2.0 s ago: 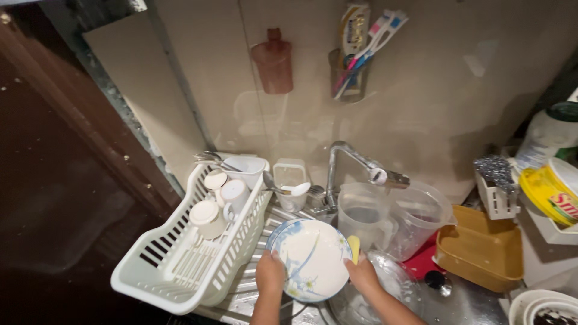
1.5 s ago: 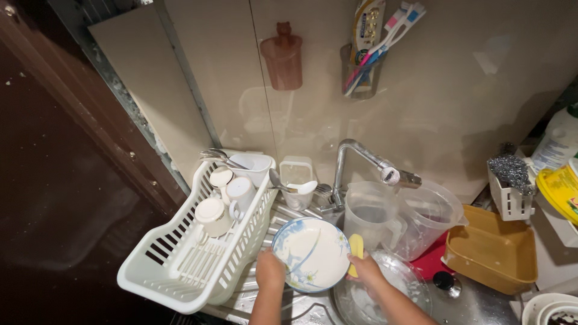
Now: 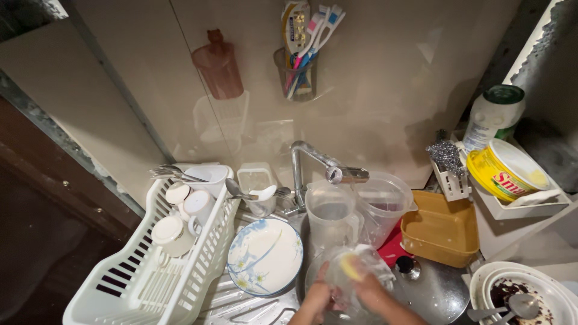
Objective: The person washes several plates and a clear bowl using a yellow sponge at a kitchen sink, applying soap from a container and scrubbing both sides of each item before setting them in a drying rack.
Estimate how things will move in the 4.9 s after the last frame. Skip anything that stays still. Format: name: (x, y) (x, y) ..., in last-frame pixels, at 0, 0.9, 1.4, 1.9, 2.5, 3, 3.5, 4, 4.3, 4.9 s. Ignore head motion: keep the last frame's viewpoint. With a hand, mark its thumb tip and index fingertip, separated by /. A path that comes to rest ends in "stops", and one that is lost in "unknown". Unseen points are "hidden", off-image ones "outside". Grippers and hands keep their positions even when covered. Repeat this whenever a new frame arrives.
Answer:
yellow round sponge: (350, 267) (293, 250) (286, 291) (286, 239) (317, 225) (319, 268) (398, 234) (319, 247) (320, 218) (318, 266)
clear glass plate: (350, 282) (332, 265) (315, 261) (331, 260) (324, 252) (327, 239) (352, 258) (351, 261) (347, 261) (334, 247)
left hand: (335, 290)/(327, 263) (295, 260)/(298, 250) (264, 250)/(271, 240) (283, 248)/(291, 239) (279, 246)/(289, 236) (273, 229)/(293, 225) (300, 244)/(308, 245) (313, 248)/(321, 242) (309, 246)/(321, 247) (292, 240)/(303, 235)
right hand: (355, 275)/(352, 253) (303, 264)/(296, 242) (299, 304)/(285, 280) (292, 254)/(289, 226) (319, 243)/(318, 218) (327, 282)/(311, 264) (393, 230)/(387, 224) (316, 260)/(313, 243) (323, 233)/(320, 224) (318, 286)/(312, 264)

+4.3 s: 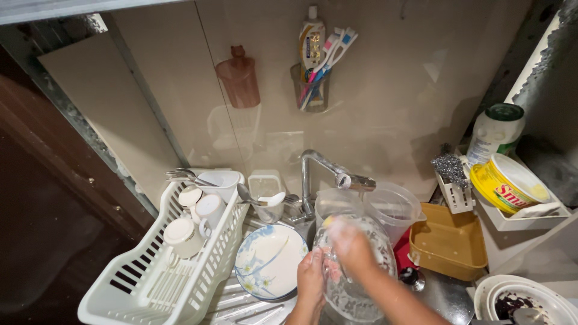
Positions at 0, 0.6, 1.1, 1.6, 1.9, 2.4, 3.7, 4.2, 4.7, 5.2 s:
yellow round sponge: (331, 223) (327, 269) (342, 223) (394, 239) (385, 247) (321, 249) (373, 286) (378, 286) (396, 282) (343, 283)
clear glass plate: (355, 267) (342, 253) (356, 269) (351, 256) (351, 266) (283, 265) (271, 265) stops
clear glass plate: hidden hidden hidden hidden (350, 296) (350, 296) (352, 291) (357, 293) (365, 289) (374, 293)
left hand: (318, 250)/(329, 252) (301, 243)/(313, 239) (318, 250)/(330, 251) (308, 253)/(322, 252) (296, 259)/(306, 258) (253, 271)/(243, 254) (334, 288)/(318, 276) (329, 284)/(318, 278) (330, 294)/(328, 282) (334, 280)/(337, 273)
right hand: (333, 237)/(330, 228) (327, 288)/(321, 267) (344, 238)/(342, 224) (401, 237)/(393, 232) (398, 239)/(384, 234) (321, 256)/(323, 248) (372, 287)/(382, 278) (381, 287)/(381, 270) (400, 285)/(392, 271) (341, 301)/(338, 272)

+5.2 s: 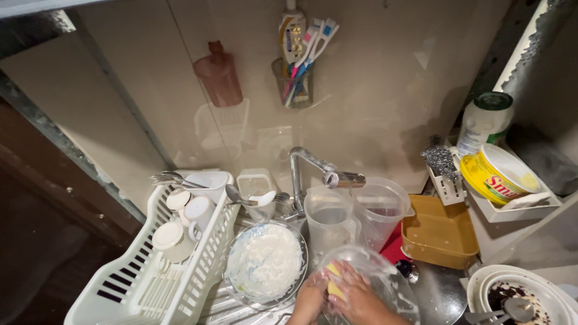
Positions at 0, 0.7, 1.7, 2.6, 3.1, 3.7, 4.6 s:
yellow round sponge: (335, 279) (320, 268) (317, 234) (395, 243) (337, 227) (320, 254) (328, 280)
clear glass plate: (365, 289) (338, 264) (343, 265) (349, 254) (353, 265) (353, 262) (337, 253)
left hand: (327, 276)/(330, 268) (290, 259)/(299, 251) (304, 253)/(308, 247) (303, 249)/(311, 251) (311, 248)/(321, 256) (308, 248)/(322, 252) (289, 247)/(303, 253)
right hand: (334, 297)/(330, 268) (315, 283)/(310, 261) (315, 251)/(320, 225) (388, 234)/(380, 229) (334, 238)/(337, 220) (320, 271)/(315, 253) (337, 287)/(331, 265)

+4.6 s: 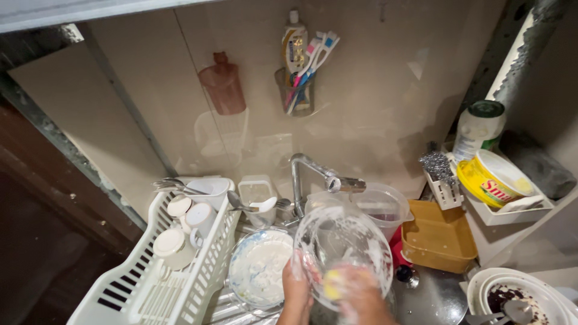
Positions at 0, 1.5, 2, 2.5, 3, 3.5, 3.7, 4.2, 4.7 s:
yellow round sponge: (333, 284) (310, 258) (335, 264) (509, 148) (515, 158) (382, 240) (357, 273) (362, 290) (360, 285)
clear glass plate: (343, 257) (264, 272) (267, 267) stops
clear glass plate: hidden (351, 289) (351, 289) (351, 289) (351, 289) (354, 297) stops
left hand: (295, 252)/(308, 258) (232, 284)/(225, 271) (287, 268)/(281, 255) (477, 224)/(477, 196) (496, 221)/(497, 190) (345, 278)/(335, 267) (331, 288)/(316, 280) (327, 288)/(316, 285) (324, 286)/(316, 284)
right hand: (343, 292)/(337, 270) (316, 255)/(311, 250) (342, 265)/(342, 256) (518, 154)/(520, 146) (532, 150)/(529, 143) (395, 226)/(385, 221) (368, 277)/(363, 269) (374, 301)/(377, 283) (375, 279)/(383, 266)

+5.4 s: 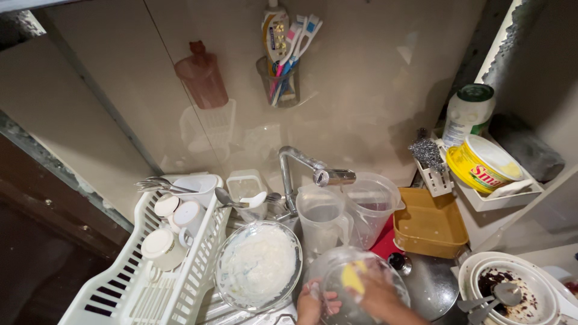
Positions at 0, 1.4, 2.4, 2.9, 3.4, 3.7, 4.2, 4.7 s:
yellow round sponge: (355, 276) (319, 221) (306, 288) (395, 236) (354, 233) (310, 220) (324, 271) (368, 229)
clear glass plate: (357, 287) (347, 262) (331, 253) (349, 237) (340, 251) (346, 254) (331, 233) (324, 239)
left hand: (316, 279)/(321, 277) (297, 251)/(306, 245) (284, 244)/(286, 233) (303, 245)/(312, 241) (297, 246)/(307, 253) (306, 250)/(315, 254) (288, 237)/(300, 243) (271, 249)/(288, 259)
right hand: (349, 289)/(359, 268) (321, 235)/(326, 212) (322, 302)/(303, 278) (390, 236)/(386, 223) (355, 238)/(348, 222) (305, 232)/(304, 223) (327, 279)/(319, 255) (367, 218)/(365, 218)

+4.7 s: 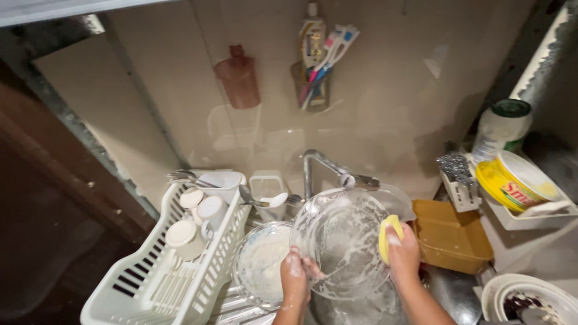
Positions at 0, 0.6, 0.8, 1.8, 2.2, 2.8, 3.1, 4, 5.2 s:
yellow round sponge: (389, 237) (366, 239) (360, 240) (269, 276) (304, 264) (325, 264) (336, 247) (387, 305) (326, 256)
clear glass plate: (342, 244) (333, 254) (329, 266) (294, 259) (276, 263) stops
clear glass plate: hidden (341, 299) (341, 299) (341, 299) (341, 299) (341, 299) (341, 299) (364, 294) (368, 286)
left hand: (291, 249)/(307, 260) (281, 270)/(275, 246) (282, 268)/(285, 250) (250, 261)/(257, 253) (229, 272)/(236, 267) (244, 275)/(231, 264) (290, 270)/(291, 260) (325, 294)/(321, 281) (324, 272)/(329, 268)
right hand: (389, 227)/(387, 226) (383, 233)/(372, 230) (375, 228)/(365, 222) (277, 298)/(269, 273) (302, 281)/(296, 262) (329, 271)/(329, 263) (344, 255)/(343, 246) (386, 294)/(395, 286) (336, 273)/(326, 244)

